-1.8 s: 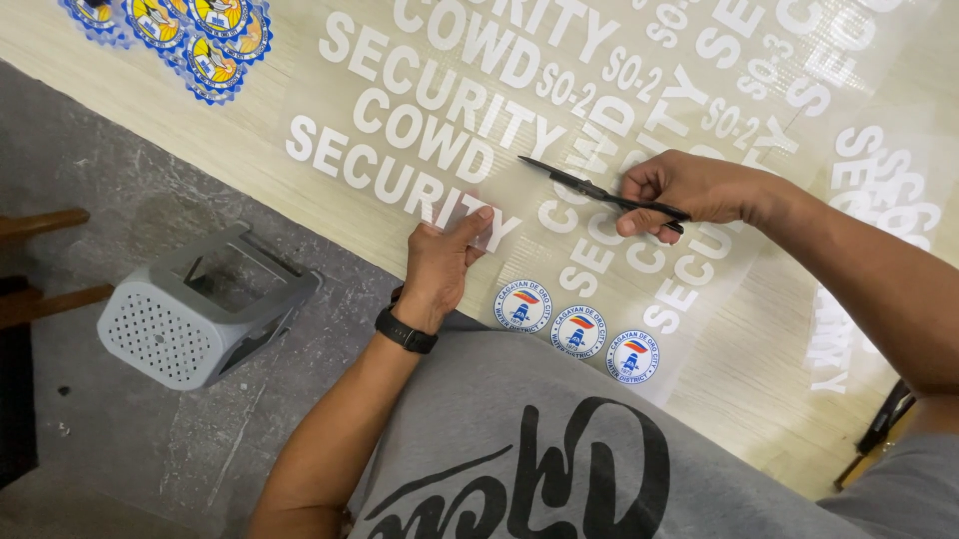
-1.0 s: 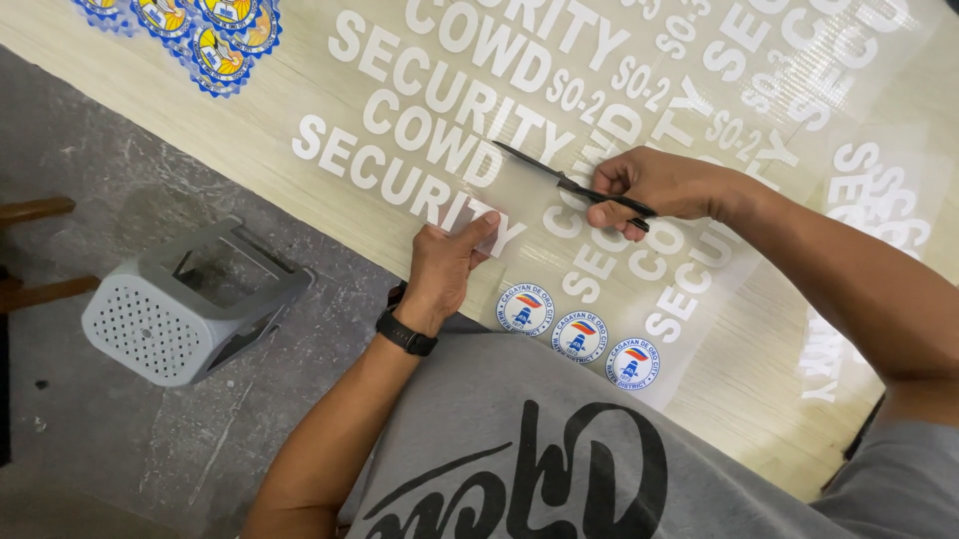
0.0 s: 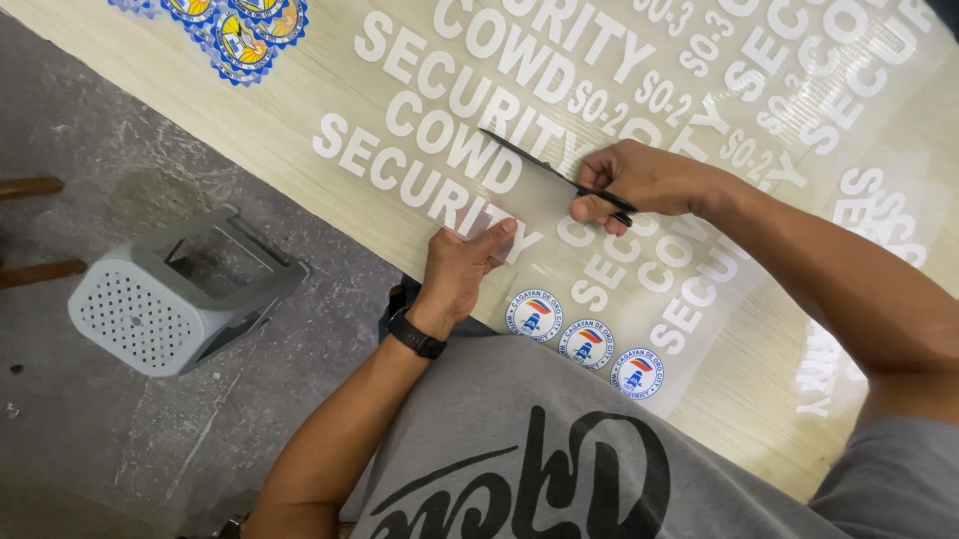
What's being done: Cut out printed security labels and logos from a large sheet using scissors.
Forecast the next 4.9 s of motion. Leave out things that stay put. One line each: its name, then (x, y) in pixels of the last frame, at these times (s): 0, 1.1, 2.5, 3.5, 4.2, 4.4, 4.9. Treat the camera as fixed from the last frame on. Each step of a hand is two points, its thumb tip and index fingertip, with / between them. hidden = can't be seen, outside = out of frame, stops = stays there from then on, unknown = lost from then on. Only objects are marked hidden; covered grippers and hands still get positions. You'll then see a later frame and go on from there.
black scissors: (557, 177) (521, 160) (496, 149) (465, 137) (407, 116) (418, 124) (861, 180)
clear COWD SECURITY label: (437, 166) (439, 178) (440, 186) (446, 191) (462, 207) (439, 201) (790, 201)
left hand: (517, 229)/(502, 211) (524, 233)/(507, 212) (525, 239)/(512, 223) (525, 245)/(515, 233) (532, 257)/(530, 258) (524, 255)/(518, 264) (511, 154)/(495, 136)
right hand: (565, 218)/(587, 208) (525, 201)/(554, 189) (504, 191)/(534, 180) (467, 178)/(497, 163) (418, 166)/(451, 141) (462, 184)/(470, 148) (855, 233)/(875, 215)

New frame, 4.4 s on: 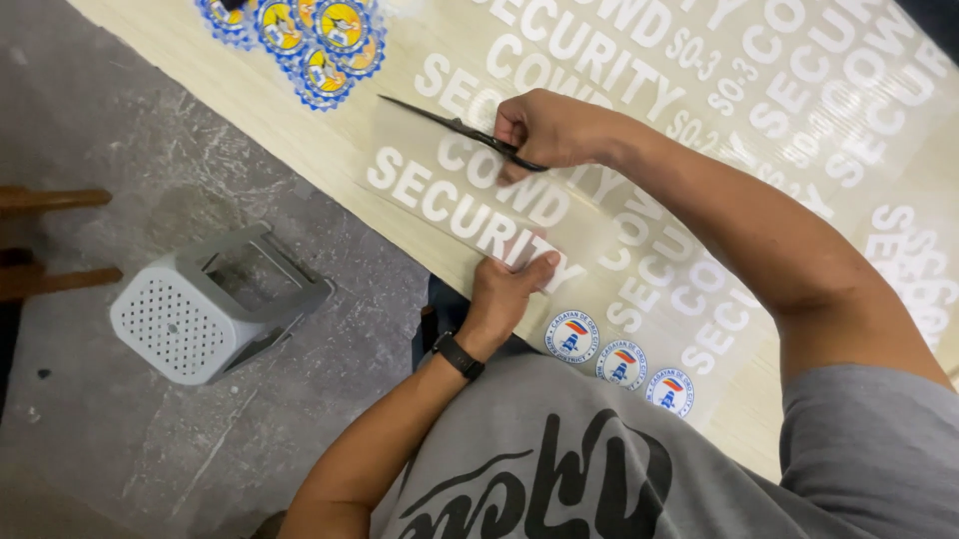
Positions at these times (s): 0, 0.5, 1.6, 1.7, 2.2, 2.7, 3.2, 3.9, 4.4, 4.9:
black scissors: (465, 130) (882, 197) (681, 194) (673, 195) (700, 252) (662, 282) (681, 261) (680, 240) (681, 235) (666, 222)
large clear sheet of printed labels: (704, 127) (704, 127) (700, 130) (692, 127) (689, 153) (705, 157) (704, 148) (715, 134) (717, 138) (712, 145)
clear COWD SECURITY label: (479, 202) (813, 216) (880, 277) (880, 277) hidden hidden hidden hidden hidden hidden
clear COWD SECURITY label: (532, 93) (532, 93) (537, 89) (532, 76) (544, 106) (545, 119) (534, 119) (543, 111) (543, 114) (538, 119)
left hand: (556, 257)/(549, 267) (548, 161)/(533, 145) (570, 145)/(543, 95) (555, 134)/(505, 122) (593, 164)/(568, 173) (597, 179)/(570, 187) (589, 184)/(570, 186) (589, 180)/(580, 192) (594, 181)/(584, 190) (590, 187)/(577, 194)
right hand: (501, 186)/(511, 153) (878, 248)/(897, 231) (656, 228)/(695, 223) (641, 228)/(689, 220) (649, 291)/(691, 286) (650, 307)/(646, 317) (690, 291)/(696, 298) (695, 264)/(694, 275) (700, 277)/(703, 270) (678, 264)/(685, 260)

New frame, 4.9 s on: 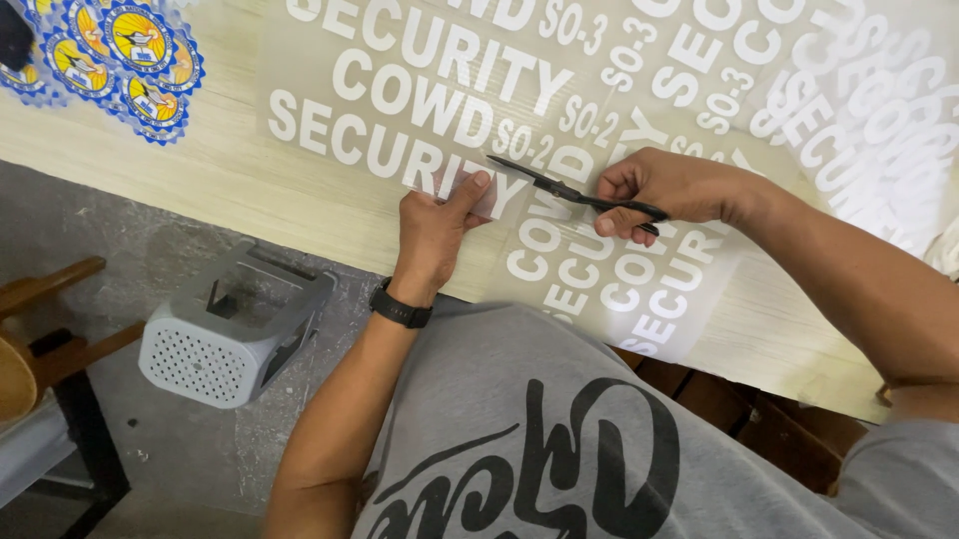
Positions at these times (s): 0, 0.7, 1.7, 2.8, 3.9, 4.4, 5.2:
black scissors: (571, 193) (561, 217) (476, 211) (475, 209) (508, 196) (528, 188) (569, 119)
large clear sheet of printed labels: (592, 97) (593, 97) (578, 110) (576, 115) (582, 83) (586, 79) (618, 53)
clear COWD SECURITY label: (405, 124) (410, 127) (396, 126) (401, 134) (400, 137) (405, 134) (423, 135)
left hand: (483, 178)/(478, 184) (446, 150)/(453, 168) (441, 155)/(444, 171) (442, 158)/(443, 173) (450, 151)/(436, 148) (448, 157)/(433, 151) (462, 179)/(449, 173)
right hand: (592, 238)/(603, 225) (565, 256)/(583, 255) (446, 233)/(462, 253) (443, 223)/(459, 249) (488, 222)/(509, 243) (512, 224)/(537, 232) (589, 162)/(610, 155)

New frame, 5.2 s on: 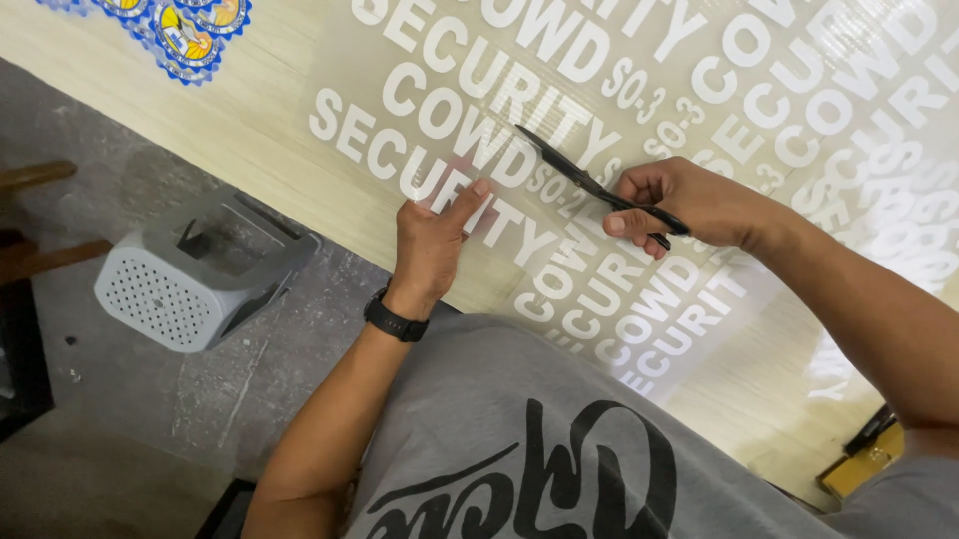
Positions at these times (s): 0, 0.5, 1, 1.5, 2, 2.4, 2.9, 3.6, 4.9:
black scissors: (593, 186) (593, 184) (577, 175) (556, 163) (544, 156) (531, 154) (523, 147) (526, 143) (459, 122)
large clear sheet of printed labels: (652, 127) (653, 122) (659, 117) (662, 106) (666, 95) (678, 81) (685, 70) (693, 65) (696, 72)
clear COWD SECURITY label: (445, 154) (446, 155) (448, 161) (453, 162) (455, 171) (463, 184) (469, 185) (469, 182) (465, 198)
left hand: (474, 207)/(461, 195) (482, 198)/(468, 181) (488, 199)/(472, 181) (484, 211)/(469, 194) (501, 202)/(484, 178) (513, 211)/(499, 189) (516, 216)/(502, 194) (513, 215)/(502, 200) (508, 221)/(503, 211)
right hand: (602, 233)/(623, 229) (604, 237)/(625, 226) (592, 228)/(614, 216) (569, 211)/(592, 201) (560, 203)/(583, 192) (537, 198)/(565, 192) (533, 195)/(562, 185) (534, 193)/(561, 180) (470, 180)/(505, 158)

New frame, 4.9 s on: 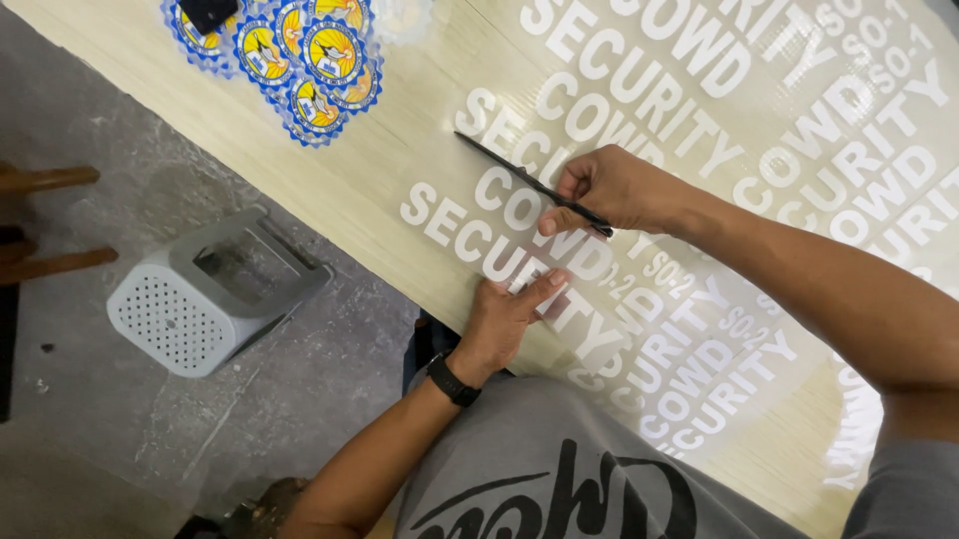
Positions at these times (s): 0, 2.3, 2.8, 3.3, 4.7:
black scissors: (532, 181) hidden (795, 327) (813, 332) (814, 253)
large clear sheet of printed labels: (719, 157) (730, 192) (733, 201) (760, 221) (729, 221)
left hand: (565, 274)/(556, 263) (549, 136)/(499, 63) (552, 139)/(528, 110) (518, 108)/(509, 83) (608, 157)/(567, 114)

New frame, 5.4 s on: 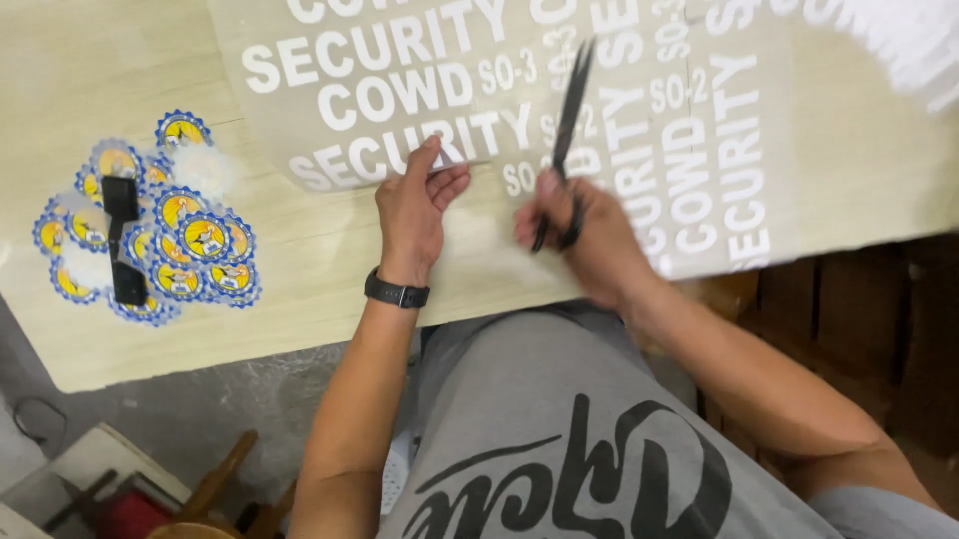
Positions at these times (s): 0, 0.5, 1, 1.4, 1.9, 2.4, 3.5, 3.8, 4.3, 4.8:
black scissors: (560, 157) (459, 210) (446, 185) (467, 168) (477, 169) (481, 171) (487, 178) (487, 178) (489, 199) (520, 230)
large clear sheet of printed labels: (547, 75) (562, 76) (551, 76) (567, 80) (571, 82) (570, 88) (556, 102) (556, 106) (549, 98) (530, 86)
left hand: (435, 137)/(441, 158) (449, 125)/(466, 131) (430, 131)/(473, 134) (425, 131)/(454, 155) (412, 152)/(439, 178) (356, 200)/(380, 225) (399, 169)/(423, 198) (425, 152)/(448, 183) (421, 137)/(459, 148) (485, 127)/(482, 143)
right hand: (541, 166)/(539, 202) (454, 187)/(427, 221) (444, 145)/(407, 169) (471, 130)/(433, 143) (481, 135)/(461, 139) (485, 139)/(458, 145) (492, 148)/(460, 144) (492, 149)/(452, 161) (479, 182)/(460, 215) (503, 238)/(523, 272)

